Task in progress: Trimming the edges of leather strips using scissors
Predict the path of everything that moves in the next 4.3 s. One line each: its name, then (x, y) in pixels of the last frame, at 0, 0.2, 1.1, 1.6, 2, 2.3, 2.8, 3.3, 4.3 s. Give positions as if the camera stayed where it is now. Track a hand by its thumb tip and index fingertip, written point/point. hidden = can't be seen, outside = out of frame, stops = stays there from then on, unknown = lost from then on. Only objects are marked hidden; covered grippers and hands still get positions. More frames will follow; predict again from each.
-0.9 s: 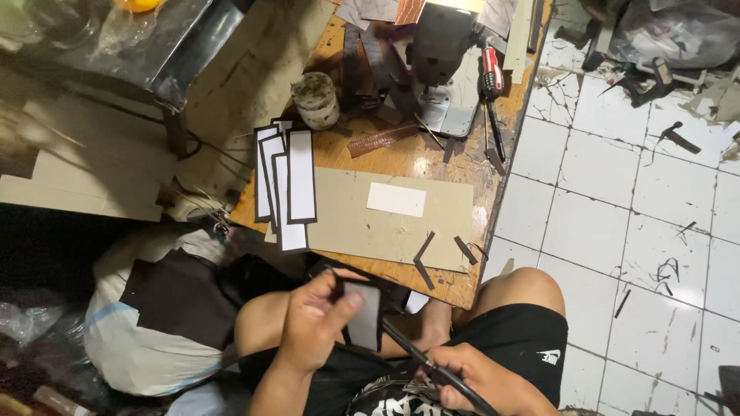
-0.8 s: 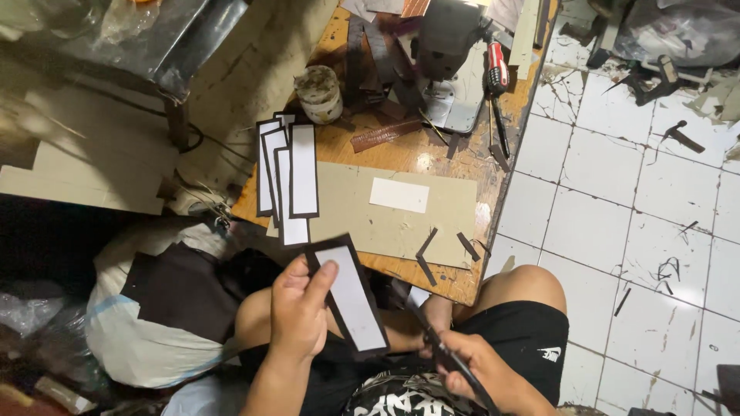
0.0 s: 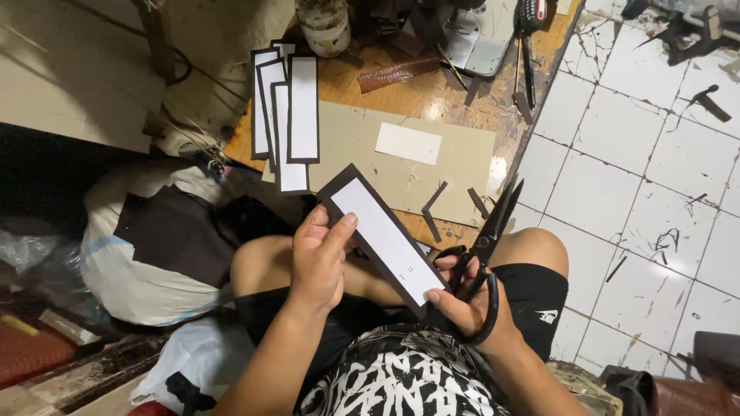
dark leather strip with white backing: (385, 239) (389, 237) (387, 244) (365, 238) (368, 243) (373, 254) (392, 279) (426, 268) (417, 286)
large black scissors: (482, 257) (491, 252) (486, 277) (455, 281) (453, 282) (460, 272) (493, 247) (513, 233) (523, 234)
left hand: (351, 216)/(352, 196) (356, 225)/(353, 199) (381, 231)/(384, 217) (362, 219)/(370, 208) (371, 234)/(376, 222) (366, 240)/(367, 218) (392, 325)/(390, 323) (386, 271)/(385, 246) (408, 285)/(411, 267)
right hand: (430, 294)/(438, 265) (437, 292)/(446, 260) (428, 306)/(436, 279) (421, 310)/(424, 286) (433, 311)/(428, 285) (438, 308)/(425, 278) (472, 277)/(449, 249) (452, 258)/(454, 240) (457, 258)/(452, 264)

